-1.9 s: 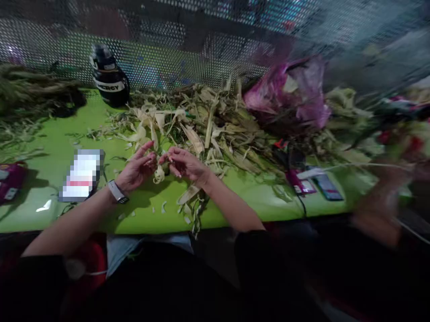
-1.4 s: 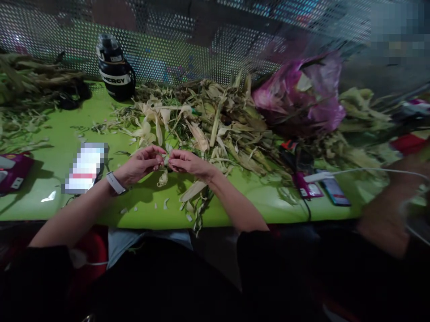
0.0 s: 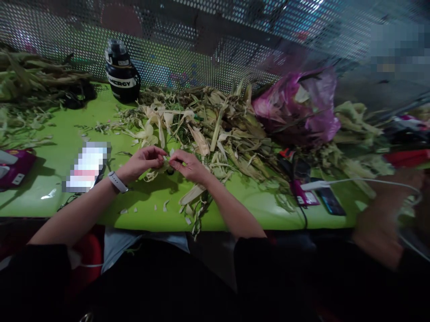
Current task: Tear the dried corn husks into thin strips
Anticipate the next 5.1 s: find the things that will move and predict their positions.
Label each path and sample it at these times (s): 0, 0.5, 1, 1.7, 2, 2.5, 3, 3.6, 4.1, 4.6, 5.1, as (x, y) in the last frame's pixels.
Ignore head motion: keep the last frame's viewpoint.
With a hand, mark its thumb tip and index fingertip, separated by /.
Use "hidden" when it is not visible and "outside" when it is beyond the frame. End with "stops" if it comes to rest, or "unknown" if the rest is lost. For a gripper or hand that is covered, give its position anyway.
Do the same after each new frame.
knotted pale corn husk piece: (155, 172) (151, 168) (158, 168) (162, 171) (167, 165) (156, 151) (162, 174) (177, 173) (154, 140) (140, 128) (142, 128)
black-handled scissors: hidden hidden hidden hidden hidden (179, 162) (179, 162) (179, 162) (179, 162) (180, 160) (189, 156)
left hand: (164, 164)/(165, 156) (162, 160)/(158, 161) (165, 159)/(169, 157) (169, 164)/(171, 164) (167, 161)/(169, 158) (152, 144)/(152, 145) (169, 168)/(167, 169) (172, 161)/(173, 177) (160, 151)/(159, 150) (146, 138)/(143, 135) (146, 138)/(145, 135)
right hand: (169, 163)/(172, 166) (164, 171)/(165, 174) (168, 163)/(168, 166) (167, 163)/(164, 163) (174, 154)/(173, 155) (177, 155)/(181, 161) (178, 150)/(187, 159) (191, 144)/(195, 157) (192, 141)/(195, 151) (194, 161)/(192, 157) (208, 150)/(199, 151)

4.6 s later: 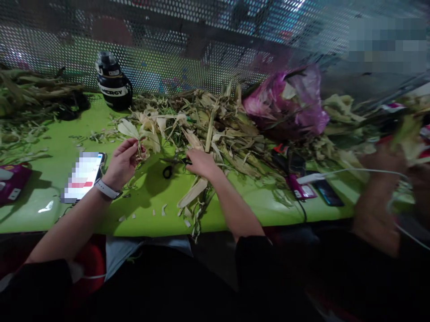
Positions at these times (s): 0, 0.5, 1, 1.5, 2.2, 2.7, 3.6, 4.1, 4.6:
knotted pale corn husk piece: (133, 136) (135, 136) (130, 137) (140, 140) (142, 140) (136, 137) (138, 140) (147, 143) (143, 141)
black-handled scissors: (175, 165) (182, 160) (177, 129) (164, 147) (166, 148) (152, 140) (160, 141) (162, 151) (168, 150)
left hand: (139, 145)/(137, 143) (140, 145)/(139, 143) (141, 149)/(137, 147) (155, 158)/(152, 152) (156, 159)/(154, 149) (147, 149)/(139, 145) (155, 156)/(150, 149) (163, 165)/(159, 157) (150, 154)/(156, 151)
right hand: (189, 164)/(188, 160) (201, 153)/(194, 153) (203, 137)/(200, 134) (183, 147)/(183, 145) (166, 158)/(172, 145) (195, 143)/(196, 148) (168, 163)/(165, 154) (166, 164)/(164, 159) (170, 159)/(174, 153)

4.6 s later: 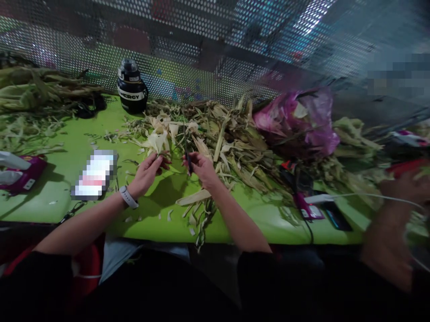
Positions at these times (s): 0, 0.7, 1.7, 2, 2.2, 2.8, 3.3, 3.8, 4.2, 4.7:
knotted pale corn husk piece: (158, 144) (148, 142) (153, 142) (154, 141) (155, 140) (159, 142) stops
black-handled scissors: (187, 156) (174, 167) (173, 167) (178, 163) (183, 164) (181, 168) (179, 168) (178, 166) (176, 167) (191, 157)
left hand: (164, 157)/(168, 155) (158, 154)/(161, 147) (163, 159)/(169, 158) (164, 158)/(168, 158) (167, 159)/(169, 153) stops
right hand: (182, 164)/(186, 159) (177, 178)/(182, 173) (177, 178)/(182, 174) (178, 174)/(185, 174) (183, 177)/(188, 177) (186, 175)/(184, 181) (183, 175)/(182, 179) (183, 174)/(182, 179) (180, 175)/(179, 180) (189, 159)/(194, 162)

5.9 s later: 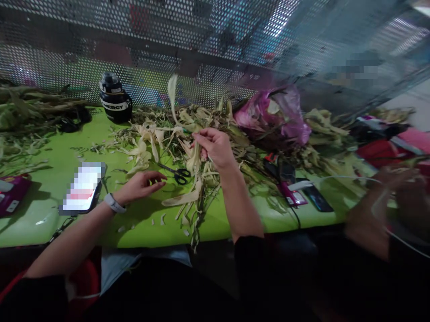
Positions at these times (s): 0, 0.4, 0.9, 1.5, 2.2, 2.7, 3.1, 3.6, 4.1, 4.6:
long pale corn husk strip: (181, 123) (160, 162) (155, 167) (156, 163) (160, 162) (160, 153) (160, 152) (160, 155) (163, 158) (162, 154)
left hand: (164, 185)/(166, 184) (150, 166)/(152, 155) (151, 161)/(148, 168) (150, 166)/(139, 150) (158, 173)/(159, 163) (159, 172)/(152, 163) (162, 175)/(160, 171) (163, 175)/(162, 173) (160, 174)/(160, 169) (151, 163)/(160, 169)
right hand: (193, 134)/(195, 139) (163, 166)/(168, 163) (162, 166)/(163, 168) (175, 163)/(173, 166) (179, 156)/(169, 154) (164, 155)/(168, 158) (164, 154)/(166, 156) (158, 160)/(163, 162) (160, 154)/(167, 160) (156, 166)/(159, 168)

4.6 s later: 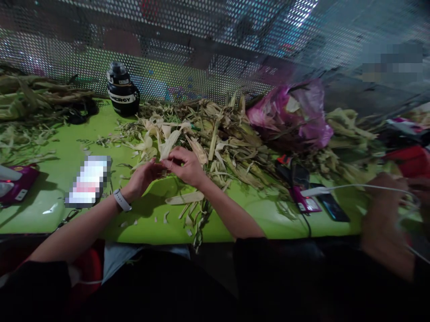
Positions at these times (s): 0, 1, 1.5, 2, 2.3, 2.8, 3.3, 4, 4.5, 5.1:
long pale corn husk strip: (167, 150) (161, 150) (155, 149) (153, 160) (150, 160) (146, 159) (143, 157) (153, 157) (157, 157) (161, 155)
left hand: (156, 159)/(165, 165) (158, 163)/(161, 162) (160, 164)/(164, 164) (162, 166)/(162, 168) (160, 162)/(161, 167) (156, 160)/(158, 159) (155, 158)/(156, 155) (153, 157)/(155, 160) (157, 161)/(158, 166) (158, 165)/(156, 171)
right hand: (161, 162)/(164, 165) (168, 160)/(165, 154) (169, 162)/(167, 157) (164, 162)/(167, 166) (163, 163)/(166, 165) (164, 170)/(160, 166) (149, 183)/(150, 182) (165, 161)/(168, 166) (172, 157)/(176, 162) (169, 173)/(162, 169)

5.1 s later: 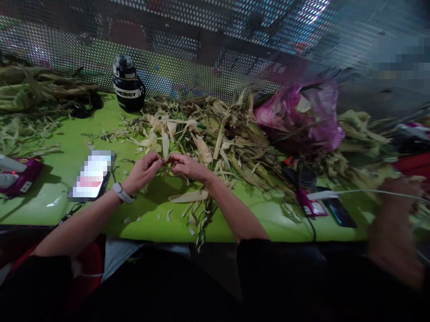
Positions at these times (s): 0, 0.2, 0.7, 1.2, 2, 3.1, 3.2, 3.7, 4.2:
right hand: (173, 170)/(167, 166) (170, 160)/(169, 161) (165, 159)/(169, 157) (164, 160)/(168, 158) (168, 159)/(170, 157) (170, 150)/(169, 162) (170, 150)/(170, 161) (173, 147)/(174, 157) (162, 176)/(153, 174)

